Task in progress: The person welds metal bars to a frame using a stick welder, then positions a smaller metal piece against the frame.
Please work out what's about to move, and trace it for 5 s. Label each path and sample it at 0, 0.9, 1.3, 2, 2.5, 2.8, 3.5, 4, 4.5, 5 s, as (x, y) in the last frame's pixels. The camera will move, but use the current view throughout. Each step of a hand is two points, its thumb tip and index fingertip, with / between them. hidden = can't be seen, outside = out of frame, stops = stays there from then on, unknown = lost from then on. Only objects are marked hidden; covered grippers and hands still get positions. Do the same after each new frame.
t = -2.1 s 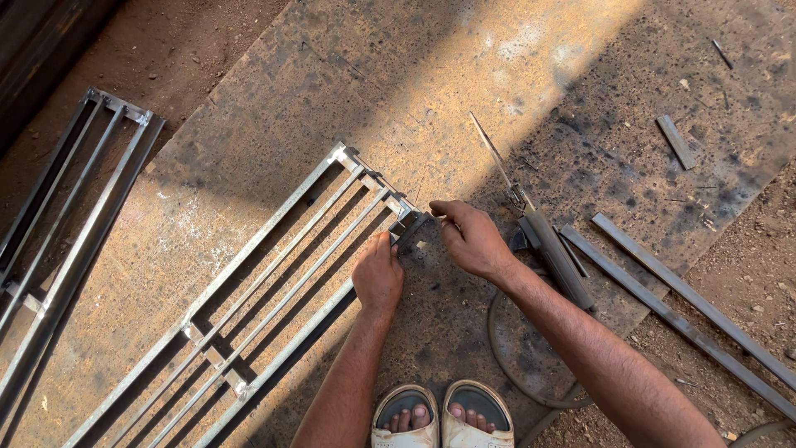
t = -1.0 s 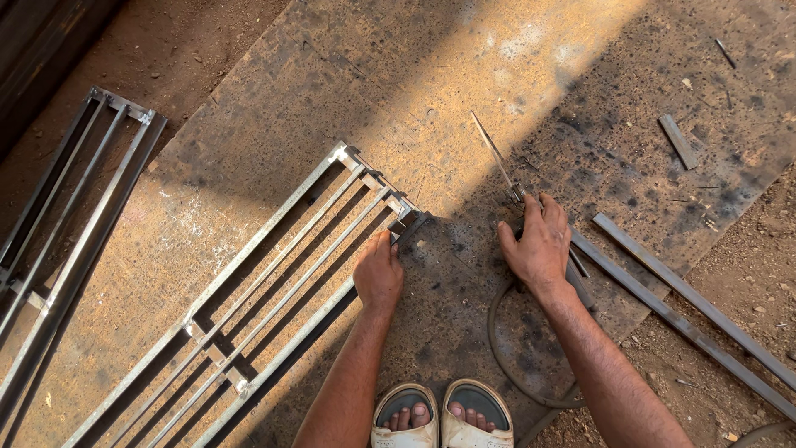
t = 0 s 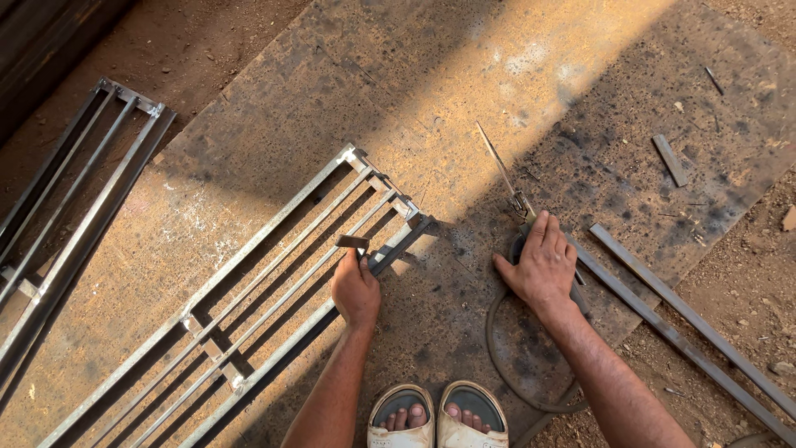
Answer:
welding electrode holder with rod: (529, 229) (507, 344) (511, 339) (501, 351) (497, 349) (508, 350) (494, 351) (495, 350) (508, 349) (503, 346)
small L-shaped metal try square: (357, 244) (336, 249) stops
left hand: (362, 259)/(353, 248) (348, 267)/(337, 258) stops
right hand: (496, 258)/(544, 210) (485, 385)/(530, 322) (483, 379)/(535, 323) (477, 394)/(524, 331) (474, 389)/(518, 325) (481, 390)/(531, 330) (471, 392)/(518, 329) (471, 391)/(519, 329) (476, 387)/(527, 327) (479, 384)/(527, 330)

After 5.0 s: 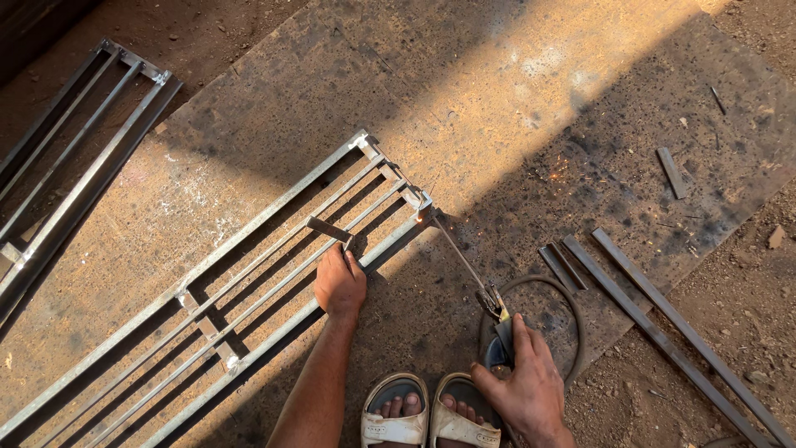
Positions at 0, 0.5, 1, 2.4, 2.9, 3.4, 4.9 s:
welding electrode holder with rod: (504, 332) (551, 308) (556, 304) (557, 301) (558, 299) (556, 301) (683, 296)
small L-shaped metal try square: (337, 233) (362, 236) (414, 224) (414, 221) (414, 221) (411, 222) (398, 273)
left hand: (347, 252)/(336, 244) (368, 250)/(361, 242) (407, 234)/(401, 224) (409, 235)/(403, 225) (409, 235)/(403, 224) (407, 235)/(402, 225) (315, 244)/(321, 241)
right hand: (478, 369)/(527, 319) (521, 334)/(569, 296) (525, 334)/(571, 295) (528, 332)/(571, 293) (528, 330)/(572, 292) (525, 332)/(569, 293) (396, 289)/(435, 216)

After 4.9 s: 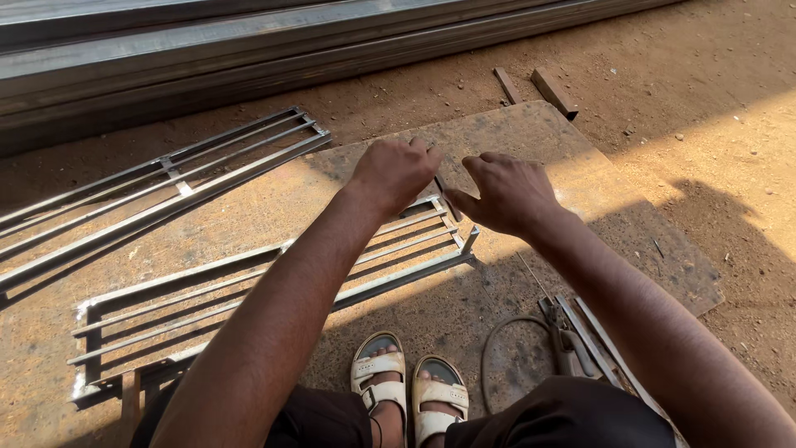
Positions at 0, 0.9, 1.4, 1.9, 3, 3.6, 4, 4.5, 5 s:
small L-shaped metal try square: (445, 195) (400, 152) (432, 195) (475, 222) (482, 227) stops
left hand: (412, 167)/(416, 166) (396, 180)/(386, 182) (428, 209)/(414, 199) (391, 253)/(367, 231) (390, 256)/(372, 233) stops
right hand: (447, 195)/(472, 174) (424, 135)/(444, 156) (426, 181)/(438, 193) (460, 209)/(478, 214) (466, 211)/(482, 216) stops

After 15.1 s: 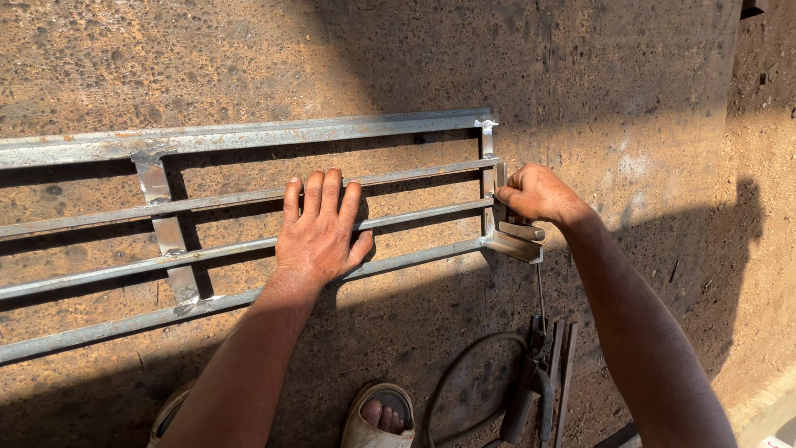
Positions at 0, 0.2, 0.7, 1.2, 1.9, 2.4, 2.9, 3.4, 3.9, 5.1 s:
small L-shaped metal try square: (504, 225) (504, 225) (504, 225) (503, 226) (550, 286) (543, 292) (519, 200) (499, 210) (498, 215) (500, 217)
right hand: (498, 193)/(507, 207) (498, 193)/(508, 207) (498, 193)/(508, 207) (498, 193)/(509, 206) (569, 256)/(575, 271) (556, 261)/(562, 279) (524, 164)/(535, 183) (490, 174)/(502, 189) stops

